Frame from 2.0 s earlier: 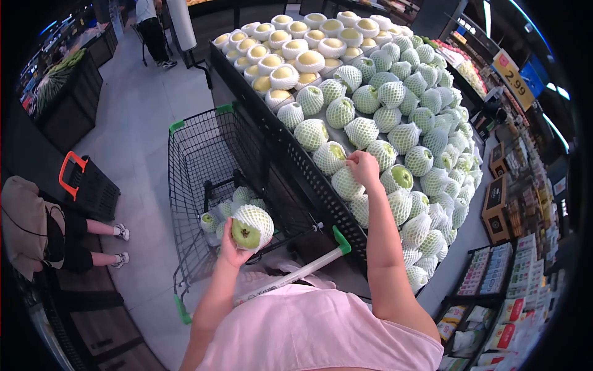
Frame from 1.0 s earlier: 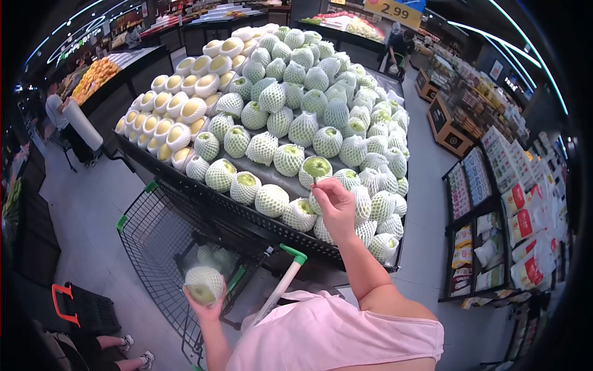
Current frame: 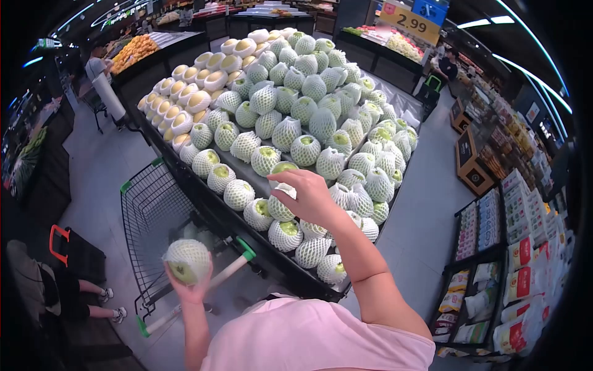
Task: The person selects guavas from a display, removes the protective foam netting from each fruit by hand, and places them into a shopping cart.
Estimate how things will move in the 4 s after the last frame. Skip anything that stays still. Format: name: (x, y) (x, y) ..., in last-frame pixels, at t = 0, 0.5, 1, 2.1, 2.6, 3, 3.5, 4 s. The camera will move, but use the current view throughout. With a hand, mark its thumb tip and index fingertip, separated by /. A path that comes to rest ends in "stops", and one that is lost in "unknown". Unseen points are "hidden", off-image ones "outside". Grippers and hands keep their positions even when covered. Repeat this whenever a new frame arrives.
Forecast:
large guava in white foam net: (187, 262) (140, 249) (142, 241) (137, 241) (140, 244) (142, 237) (145, 241) (150, 242)
left hand: (164, 261)/(186, 245) (146, 248)/(146, 240) (157, 249)/(145, 236) (136, 246)/(143, 237) (137, 251)/(154, 240) (138, 246)/(159, 239) (143, 245)/(155, 245) (154, 246)/(164, 239)
right hand: (274, 192)/(272, 179) (155, 241)/(157, 235) (153, 246)/(154, 231) (156, 239)/(149, 218) (150, 266)/(147, 226) (151, 247)/(155, 227) (154, 239)/(159, 238) (159, 242)/(170, 231)

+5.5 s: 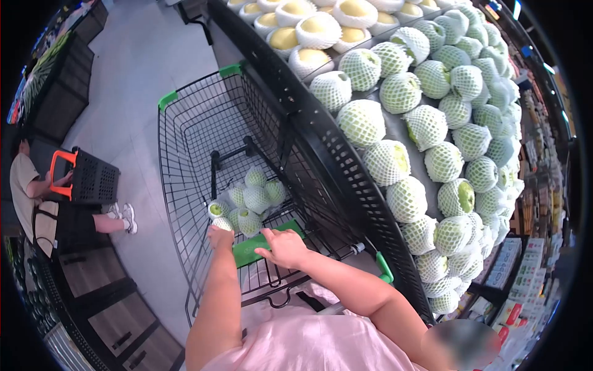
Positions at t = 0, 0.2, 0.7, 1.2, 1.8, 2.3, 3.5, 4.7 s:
green guava in white foam net: (466, 82) (466, 82) (466, 82) (469, 80) (469, 84) (275, 204) (238, 260) (247, 245)
left hand: (232, 233)/(210, 227) (233, 225)/(217, 217) (321, 300)/(311, 284) (304, 285)/(301, 273) (312, 288)/(306, 268) (238, 247)/(244, 232) (208, 246)/(233, 234) (227, 253)/(227, 244)
right hand: (258, 251)/(268, 235) (260, 247)/(267, 228) (452, 131)/(462, 123) (460, 70)/(481, 100) (501, 103)/(460, 70) (299, 197)/(257, 199) (242, 283)/(234, 255) (241, 274)/(243, 231)

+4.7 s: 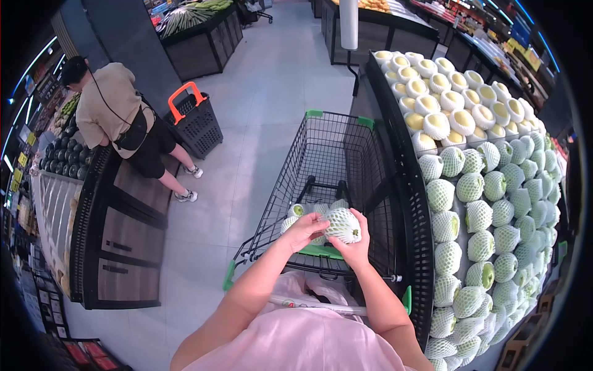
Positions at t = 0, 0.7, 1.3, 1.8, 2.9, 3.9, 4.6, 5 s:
green guava in white foam net: (341, 225) (338, 219) (333, 216) (339, 224) (346, 226) (340, 232) (330, 228) (332, 239)
left hand: (327, 222)/(326, 219) (319, 211)/(326, 206) (309, 209)/(333, 209) (319, 216)/(337, 213) (329, 223)/(336, 213) (336, 235)/(337, 223) (319, 211)/(333, 220) (328, 229)/(331, 227)
right hand: (329, 238)/(350, 212) (337, 235)/(353, 209) (356, 221)/(352, 220) (358, 223)/(350, 228) (329, 242)/(355, 213) (341, 230)/(344, 220) (339, 239)/(343, 229) (340, 243)/(345, 219)

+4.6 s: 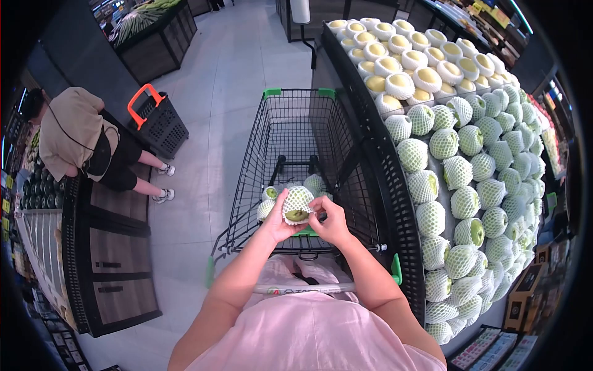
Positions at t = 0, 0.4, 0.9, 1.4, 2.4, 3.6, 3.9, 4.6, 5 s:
green guava in white foam net: (297, 205) (300, 216) (310, 203) (301, 205) (307, 202) (310, 212) (297, 190) (287, 191) (285, 191)
left hand: (285, 190)/(303, 196) (297, 206)/(302, 204) (299, 204)/(300, 189) (282, 195)/(293, 189) (285, 196)/(294, 183) (307, 206)/(312, 206) (293, 182)/(301, 184) (293, 200)/(279, 189) (293, 199)/(277, 182)
right hand: (310, 215)/(313, 204) (311, 219)/(313, 193) (316, 206)/(317, 195) (320, 204)/(316, 195) (305, 220)/(321, 194) (310, 215)/(311, 204) (330, 195)/(333, 192) (293, 239)/(297, 228) (298, 240)/(301, 229)

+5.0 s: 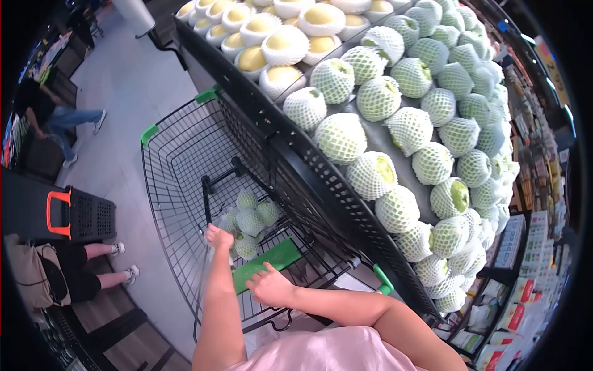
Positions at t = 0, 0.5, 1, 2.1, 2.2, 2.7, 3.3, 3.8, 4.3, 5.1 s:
green guava in white foam net: (491, 139) (491, 139) (493, 138) (414, 258) (411, 261) (421, 267) (416, 278) (386, 291) (391, 289) (400, 315)
left hand: (233, 231)/(208, 224) (300, 301)/(291, 301) (312, 303)/(309, 301) (406, 299)/(392, 259) (411, 291)/(398, 251) (402, 281)/(425, 267) (399, 296)/(406, 257) (362, 263)/(401, 266) (375, 302)/(382, 256) (399, 339)/(379, 279)
right hand: (258, 297)/(255, 285) (436, 173)/(445, 156) (482, 143)/(504, 139) (450, 241)/(405, 236) (439, 244)/(398, 234) (439, 258)/(408, 245) (426, 299)/(420, 250) (388, 325)/(425, 263) (385, 320)/(415, 261) (409, 347)/(431, 330)

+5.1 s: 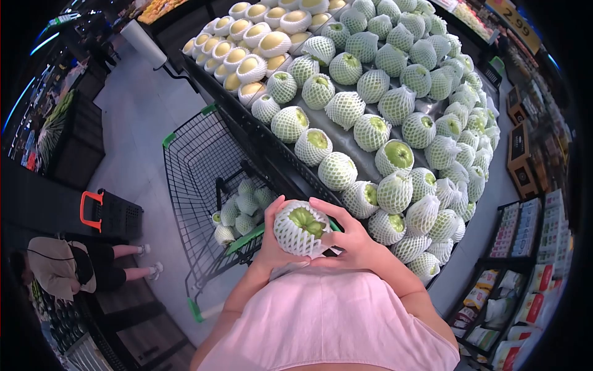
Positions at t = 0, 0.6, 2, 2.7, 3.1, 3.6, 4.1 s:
green guava in white foam net: (301, 229) (318, 209) (293, 216) (244, 192) (268, 196) (273, 198) (274, 197)
left hand: (312, 261)/(280, 196) (315, 234)/(296, 193) (300, 240)/(286, 198) (254, 194)/(247, 194) (280, 197)/(259, 202) (283, 203)/(262, 201) (269, 194)/(268, 194)
right hand: (314, 264)/(324, 243) (329, 211)/(326, 193) (289, 241)/(314, 185) (296, 228)/(300, 195) (295, 230)/(298, 201) (295, 226)/(298, 203) (374, 182)/(383, 161)

